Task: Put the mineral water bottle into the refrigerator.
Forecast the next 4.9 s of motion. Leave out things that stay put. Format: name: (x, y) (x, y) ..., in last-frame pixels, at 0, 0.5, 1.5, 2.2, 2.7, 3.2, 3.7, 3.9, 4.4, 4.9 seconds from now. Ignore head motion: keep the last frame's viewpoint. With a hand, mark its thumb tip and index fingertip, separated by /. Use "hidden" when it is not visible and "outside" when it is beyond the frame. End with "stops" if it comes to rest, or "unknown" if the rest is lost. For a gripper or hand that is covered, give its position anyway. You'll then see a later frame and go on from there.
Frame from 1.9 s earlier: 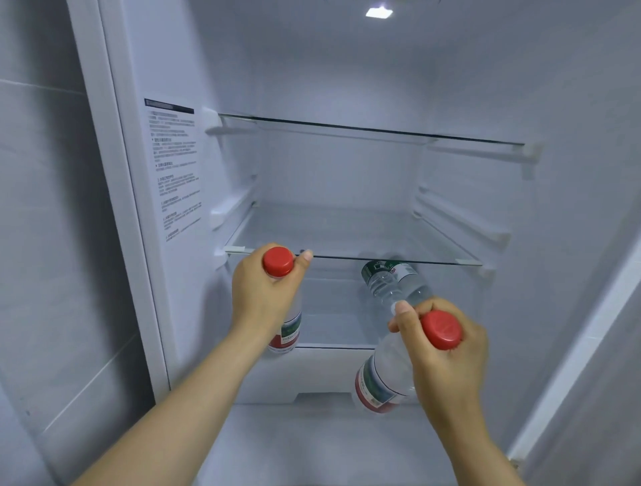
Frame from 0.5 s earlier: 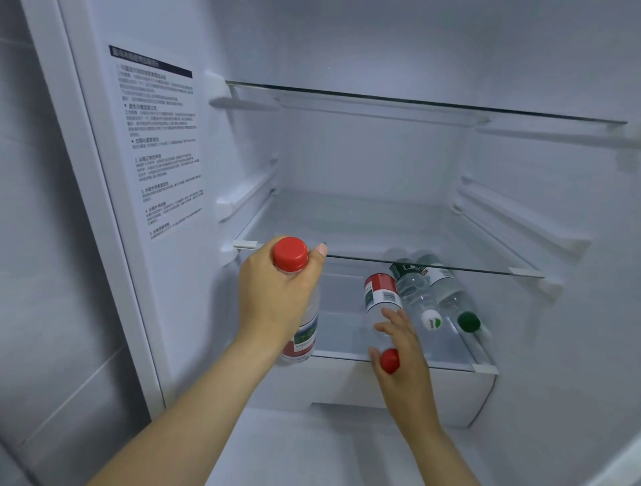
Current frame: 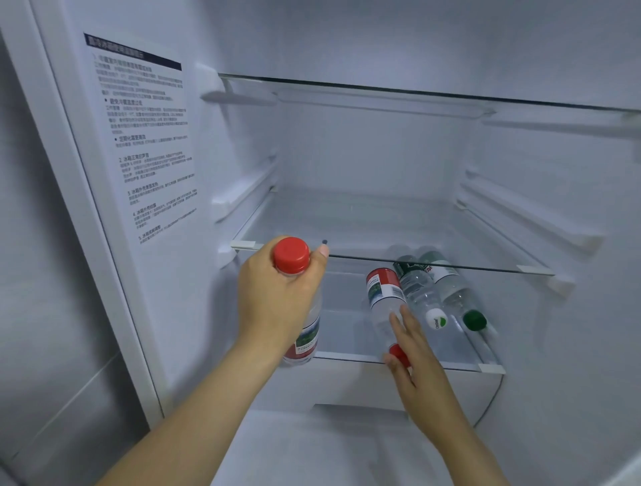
red-capped water bottle with red, green and white label: (388, 306) (381, 281) (387, 284) (386, 283) (386, 283) (387, 281) (381, 282) (381, 282) (381, 282) hidden
red-capped water bottle with red, green and white label: (304, 319) (305, 321) (331, 312) (339, 297) (355, 282) (355, 278) (348, 279) (348, 279) (348, 279) hidden
left hand: (321, 242)/(300, 267) (323, 252)/(304, 271) (351, 283)/(332, 271) (357, 339)/(337, 286) (368, 319)/(351, 273) (368, 311)/(352, 267) (363, 336)/(355, 300) (381, 354)/(380, 318) outside unknown
right hand: (382, 351)/(390, 310) (396, 310)/(402, 289) (385, 322)/(404, 321) (387, 323)/(403, 321) (387, 323)/(402, 320) (389, 320)/(402, 320) (390, 320)/(406, 315) (414, 352)/(428, 341) outside unknown

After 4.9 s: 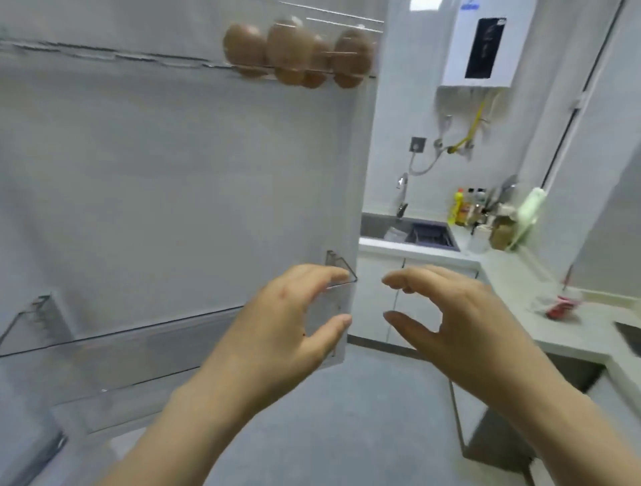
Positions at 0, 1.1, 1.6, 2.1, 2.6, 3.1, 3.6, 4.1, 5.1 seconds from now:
left hand: (353, 314)/(355, 270) outside unknown
right hand: (384, 320)/(380, 286) outside unknown

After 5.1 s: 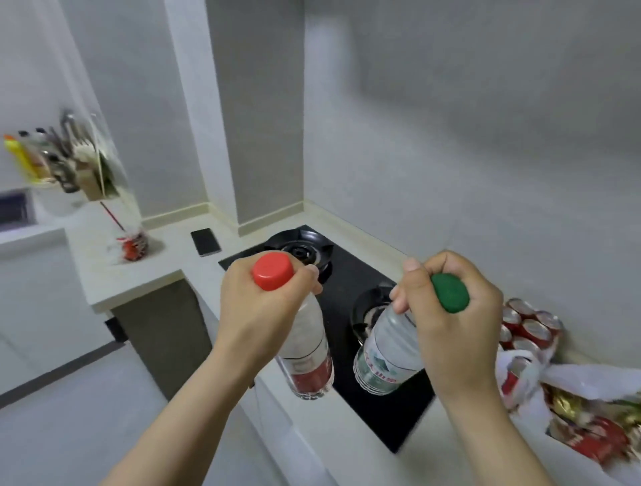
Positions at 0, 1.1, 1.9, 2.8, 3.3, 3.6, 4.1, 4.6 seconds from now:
red-capped water bottle with red and white label: (301, 343) outside hidden hidden hidden hidden hidden hidden
green-capped water bottle with green and white label: (395, 349) outside hidden hidden hidden hidden hidden hidden
left hand: (313, 267)/(317, 284) outside unknown
right hand: (409, 264)/(410, 300) outside unknown

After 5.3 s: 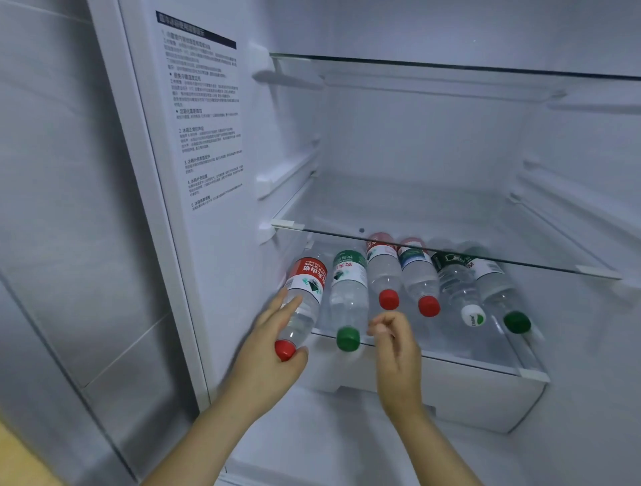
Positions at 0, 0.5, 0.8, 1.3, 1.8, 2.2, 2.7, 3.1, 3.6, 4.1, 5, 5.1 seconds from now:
red-capped water bottle with red and white label: (301, 301) (301, 302) (306, 299) (315, 286) (315, 270) (320, 258) (324, 259) (324, 259) (324, 259) hidden hidden hidden
green-capped water bottle with green and white label: (349, 295) (347, 289) (346, 278) (352, 260) (352, 261) (352, 259) (351, 259) (351, 263) (351, 263) hidden hidden hidden
left hand: (301, 348)/(302, 294) (298, 361)/(303, 291) (302, 356)/(313, 292) (310, 332)/(319, 276) (314, 305)/(306, 270) (320, 285)/(310, 257) (324, 296)/(318, 268) (359, 338)/(364, 296) outside unknown
right hand: (379, 324)/(371, 328) (335, 334)/(330, 305) (336, 319)/(328, 300) (347, 295)/(342, 276) (348, 296)/(346, 275) (349, 297)/(343, 274) (348, 298)/(348, 272) (404, 351)/(408, 313) outside unknown

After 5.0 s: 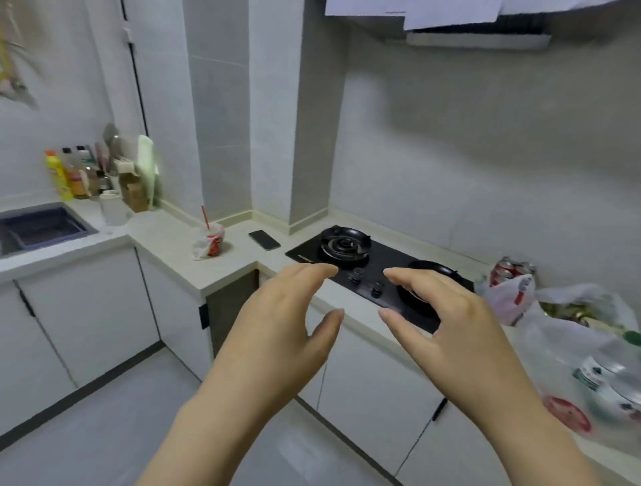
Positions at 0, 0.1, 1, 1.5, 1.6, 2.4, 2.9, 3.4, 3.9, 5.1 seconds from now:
green-capped water bottle with green and white label: (606, 364) (606, 364) (606, 364) (606, 364) (606, 364) (608, 364) (594, 368) (576, 361) (581, 287) (449, 212)
green-capped water bottle with green and white label: (623, 395) (623, 395) (623, 395) (623, 395) (623, 395) (621, 394) (619, 403) (619, 393) (633, 329) (478, 209)
left hand: (350, 303)/(350, 252) (395, 301)/(398, 252) outside (616, 302)/(625, 287) (613, 308)/(621, 295) outside/(635, 331) (623, 352)/(623, 347) (611, 342)/(609, 339) (617, 258)/(606, 263) (473, 165)/(468, 180)
right hand: (380, 313)/(380, 273) (426, 320)/(426, 282) outside outside outside (640, 366)/outside (628, 369)/(637, 371) outside outside (504, 162)/(494, 185)

